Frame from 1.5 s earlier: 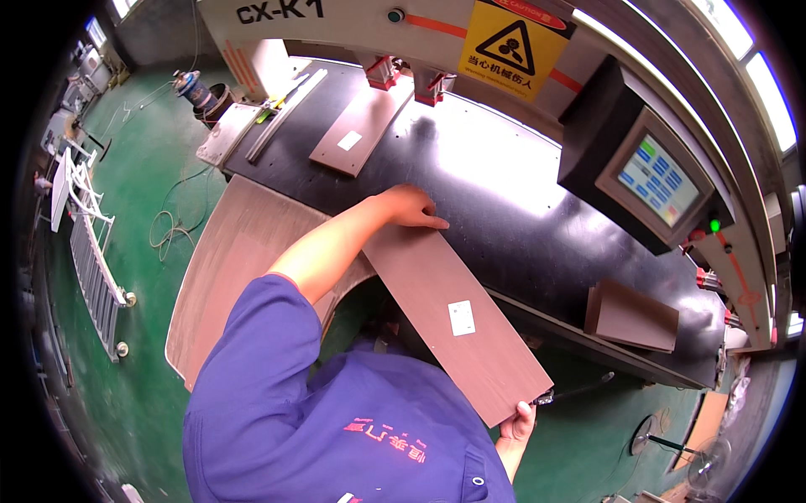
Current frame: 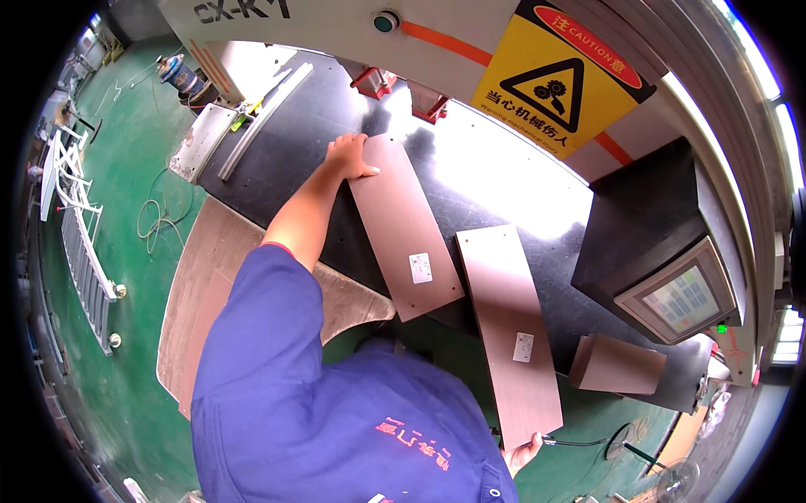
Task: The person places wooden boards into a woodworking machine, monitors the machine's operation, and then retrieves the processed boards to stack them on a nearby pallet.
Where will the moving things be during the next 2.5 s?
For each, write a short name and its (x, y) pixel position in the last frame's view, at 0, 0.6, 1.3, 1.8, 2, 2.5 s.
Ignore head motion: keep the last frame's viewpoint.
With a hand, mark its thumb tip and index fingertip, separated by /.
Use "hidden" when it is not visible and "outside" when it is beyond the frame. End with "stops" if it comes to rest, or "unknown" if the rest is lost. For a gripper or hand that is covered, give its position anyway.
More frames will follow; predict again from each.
brown wooden board with white label: (514, 332) (514, 326) (517, 319) (513, 313) (509, 307) (481, 278)
brown wooden board with white label: (402, 224) (357, 231) (359, 240) (362, 250) (364, 252) (324, 194)
left hand: (375, 170)/(362, 136) (297, 211)/(266, 192) (296, 226)/(276, 191) (299, 244)/(285, 193) (316, 277)/(323, 215) (318, 237)/(276, 204)
right hand: (536, 435)/(539, 416) (540, 426)/(540, 409) (542, 417)/(539, 400) (539, 413)/(535, 397) (531, 408)/(530, 389) (486, 387)/(488, 372)

